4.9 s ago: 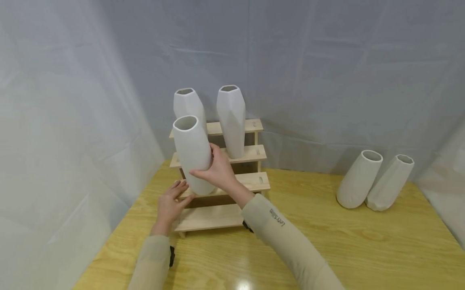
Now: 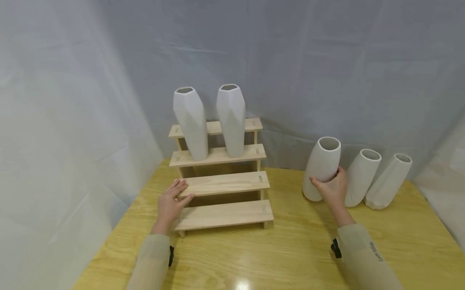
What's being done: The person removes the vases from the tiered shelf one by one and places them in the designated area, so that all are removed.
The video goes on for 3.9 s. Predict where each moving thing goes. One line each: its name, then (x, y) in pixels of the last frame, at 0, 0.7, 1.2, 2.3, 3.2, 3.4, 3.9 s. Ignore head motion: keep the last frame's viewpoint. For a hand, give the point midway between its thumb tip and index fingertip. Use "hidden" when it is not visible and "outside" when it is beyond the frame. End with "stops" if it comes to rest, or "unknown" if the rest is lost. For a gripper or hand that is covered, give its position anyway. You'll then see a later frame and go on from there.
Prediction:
right hand: (314, 171) (314, 172) (314, 172) (319, 172) (280, 157) (269, 152) (249, 144)

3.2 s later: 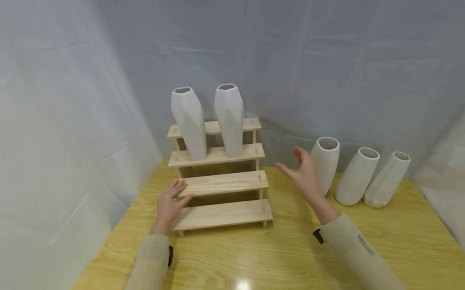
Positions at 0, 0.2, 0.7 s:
right hand: (278, 156) (267, 151) (247, 143)

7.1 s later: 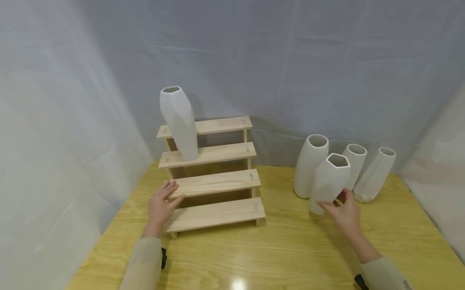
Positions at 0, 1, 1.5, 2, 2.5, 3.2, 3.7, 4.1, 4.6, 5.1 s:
faceted white vase with pentagonal mouth: (328, 184) (364, 189) (370, 190) (373, 191) stops
right hand: (317, 194) (350, 199) (356, 199) (359, 199) (360, 199) (361, 198) (371, 194) (380, 193) (379, 197) (345, 194)

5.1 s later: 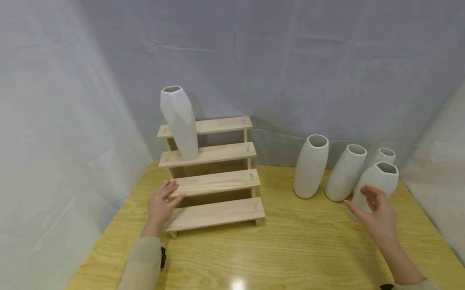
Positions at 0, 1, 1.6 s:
right hand: (345, 194) (263, 165) (225, 149)

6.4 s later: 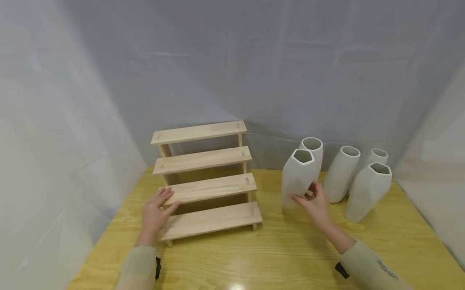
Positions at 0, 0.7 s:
faceted white vase with pentagonal mouth: (298, 179) (324, 188)
right hand: (289, 186) (314, 194)

